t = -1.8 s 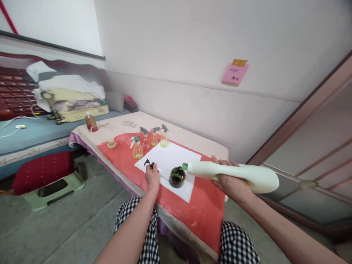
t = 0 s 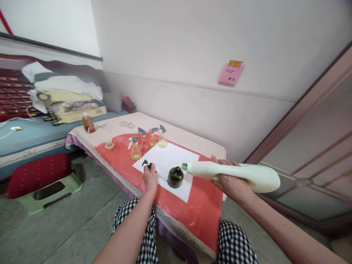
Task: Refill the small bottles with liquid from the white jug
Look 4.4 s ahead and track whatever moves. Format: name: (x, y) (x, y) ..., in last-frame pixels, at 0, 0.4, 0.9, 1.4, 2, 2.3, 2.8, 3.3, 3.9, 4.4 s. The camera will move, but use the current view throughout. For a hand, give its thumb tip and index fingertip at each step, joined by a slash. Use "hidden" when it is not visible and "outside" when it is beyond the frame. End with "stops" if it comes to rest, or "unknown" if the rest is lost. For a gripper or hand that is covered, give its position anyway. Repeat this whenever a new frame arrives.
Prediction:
white jug with green spout: (234, 174) (234, 174) (234, 173) (234, 173) (225, 175) (207, 166) (175, 149) stops
dark green round bottle: (175, 177) (175, 177) (175, 177) (175, 177) (175, 177) (175, 177) (175, 177) (175, 177) (180, 177) (185, 180)
black pump head with tube: (149, 165) (149, 165) (149, 165) (149, 165) (149, 165) (150, 163) (151, 162) (150, 162) (172, 164) (179, 166)
left hand: (152, 164)/(153, 166) (152, 164)/(152, 166) (152, 164)/(153, 166) (153, 164)/(153, 166) (153, 164)/(154, 166) (155, 162)/(156, 165) (155, 161)/(155, 164) (155, 159)/(154, 163) (177, 167)/(174, 163) (184, 170)/(183, 167)
right hand: (214, 175)/(210, 156) (215, 175)/(210, 156) (215, 175)/(211, 155) (215, 175)/(210, 156) (212, 177)/(215, 159) (197, 166)/(205, 156) (175, 147)/(175, 145) (176, 185)/(185, 169) (179, 184)/(182, 168) (186, 186)/(188, 168)

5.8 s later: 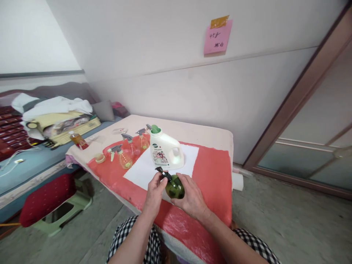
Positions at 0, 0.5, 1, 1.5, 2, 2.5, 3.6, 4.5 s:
dark green round bottle: (175, 188) (174, 189) (173, 190) (173, 192) (177, 213) (171, 198) (173, 210) (172, 206)
left hand: (168, 177)/(168, 173) (166, 177)/(165, 171) (168, 178)/(165, 172) (169, 178)/(167, 175) (166, 183)/(171, 183) (168, 178)/(166, 176) (166, 179)/(171, 180) (170, 182)/(171, 181)
right hand: (175, 196)/(176, 174) (174, 198)/(175, 175) (174, 201)/(174, 176) (173, 205)/(172, 178) (184, 205)/(169, 197) (171, 208)/(169, 180) (180, 207)/(167, 193) (173, 214)/(168, 185)

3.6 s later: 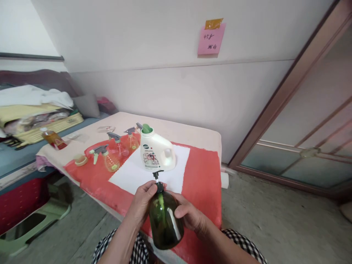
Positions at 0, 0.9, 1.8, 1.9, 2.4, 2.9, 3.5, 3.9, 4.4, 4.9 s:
dark green round bottle: (166, 219) (164, 215) (186, 171) (192, 159) (195, 146) stops
black pump head with tube: (158, 182) (157, 181) (186, 152) (191, 143) (198, 137) stops
clear yellow ribbed bottle: (111, 163) (111, 163) (111, 163) (111, 163) (111, 163) (111, 163) (111, 163) (108, 164) (176, 215) (177, 209)
grey trigger spray head: (100, 150) (100, 150) (100, 150) (100, 150) (100, 150) (100, 150) (100, 150) (95, 150) (155, 181) (159, 174)
left hand: (158, 185)/(163, 185) (162, 187)/(162, 186) (149, 177)/(153, 181) (150, 177)/(154, 182) (151, 176)/(154, 182) (147, 179)/(151, 184) (96, 158)/(91, 156) (93, 150)/(94, 151) (153, 178)/(152, 178) (163, 181)/(168, 180)
right hand: (173, 217)/(159, 200) (165, 224)/(160, 191) (182, 172)/(189, 160) (187, 159)/(195, 150) (190, 149)/(200, 142) (178, 204)/(178, 189) (176, 199)/(172, 193) (175, 197)/(173, 192) (186, 215)/(169, 197) (185, 208)/(167, 196)

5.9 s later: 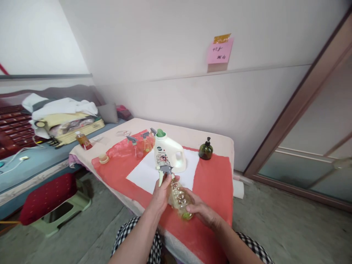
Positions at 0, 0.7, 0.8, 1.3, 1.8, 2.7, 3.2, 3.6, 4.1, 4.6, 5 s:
white jug with green spout: (168, 153) (168, 153) (168, 153) (168, 153) (168, 153) (168, 153) (179, 151) (210, 166) (212, 170) (211, 165) (212, 165)
clear yellow ribbed bottle: (181, 201) (180, 202) (180, 203) (178, 206) (183, 194) (163, 182) stops
grey trigger spray head: (166, 170) (166, 169) (166, 170) (150, 166) (123, 175) (131, 170) (133, 170) (135, 170) stops
left hand: (171, 174)/(171, 174) (171, 174)/(174, 175) (171, 174)/(174, 175) (156, 168)/(157, 170) (124, 171)/(129, 172) (134, 167)/(137, 168) (135, 167)/(139, 168) (137, 168)/(140, 170) stops
right hand: (189, 207)/(178, 188) (190, 204)/(176, 192) (190, 210)/(177, 192) (188, 221)/(176, 199) (186, 204)/(185, 185) (169, 164)/(176, 156) (171, 152)/(179, 142) (190, 169)/(193, 149) (193, 174)/(189, 154) (191, 170)/(185, 152) (191, 170)/(185, 151)

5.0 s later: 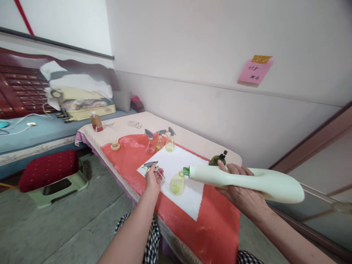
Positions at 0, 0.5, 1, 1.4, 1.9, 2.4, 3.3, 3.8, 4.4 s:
white jug with green spout: (245, 181) (246, 181) (248, 181) (249, 181) (251, 181) (253, 181) (251, 181) (249, 181) (240, 184)
right hand: (218, 180)/(219, 161) (220, 180)/(219, 161) (221, 179)/(220, 161) (221, 179)/(221, 161) (222, 179)/(223, 160) (223, 179)/(224, 160) (223, 179)/(222, 160) (222, 179)/(220, 161) (219, 182)/(225, 166)

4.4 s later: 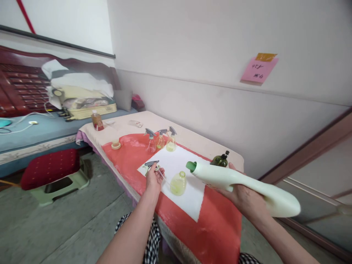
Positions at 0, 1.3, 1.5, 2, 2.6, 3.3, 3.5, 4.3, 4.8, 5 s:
white jug with green spout: (242, 186) (194, 156) stops
clear yellow ribbed bottle: (178, 184) (180, 183) (191, 191) (201, 193) (199, 196) (200, 191) (200, 192) (201, 196) (198, 193) (196, 189)
grey trigger spray head: (151, 164) (144, 160) (146, 160) (151, 158) (154, 159) (180, 165) (181, 165) (183, 166) (177, 165) (174, 163)
left hand: (155, 163)/(158, 166) (150, 159)/(152, 161) (153, 158)/(154, 161) (159, 159)/(158, 160) (163, 160)/(162, 161) (187, 170)/(185, 168) (190, 171)/(187, 169) (191, 171)/(189, 171) (185, 169)/(182, 170) (182, 167)/(179, 169)
right hand: (220, 183)/(227, 167) (177, 190)/(184, 177) (189, 200)/(194, 184) (201, 204)/(200, 185) (202, 208)/(199, 187) (198, 200)/(199, 184) (198, 199)/(198, 185) (200, 197)/(197, 187) (204, 192)/(196, 189) (196, 201)/(197, 187)

